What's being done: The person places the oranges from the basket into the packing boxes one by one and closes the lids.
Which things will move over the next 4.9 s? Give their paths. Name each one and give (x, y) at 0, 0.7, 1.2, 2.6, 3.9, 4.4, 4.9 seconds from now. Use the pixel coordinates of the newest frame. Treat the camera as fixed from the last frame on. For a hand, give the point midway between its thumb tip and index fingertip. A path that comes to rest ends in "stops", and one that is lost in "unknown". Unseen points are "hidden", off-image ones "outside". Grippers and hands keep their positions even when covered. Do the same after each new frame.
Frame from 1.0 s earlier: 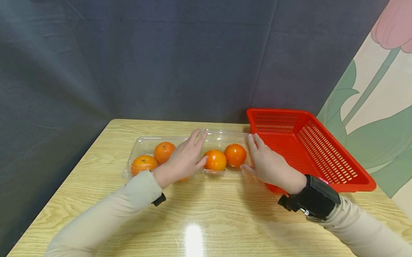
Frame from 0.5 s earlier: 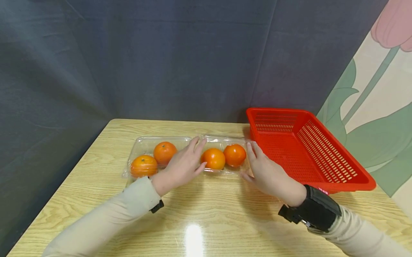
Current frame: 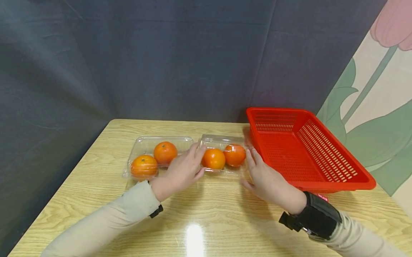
left hand: (210, 156) (210, 166) (210, 172) (208, 169) (206, 175) stops
right hand: (249, 166) (249, 175) (248, 180) (255, 174) (253, 169) stops

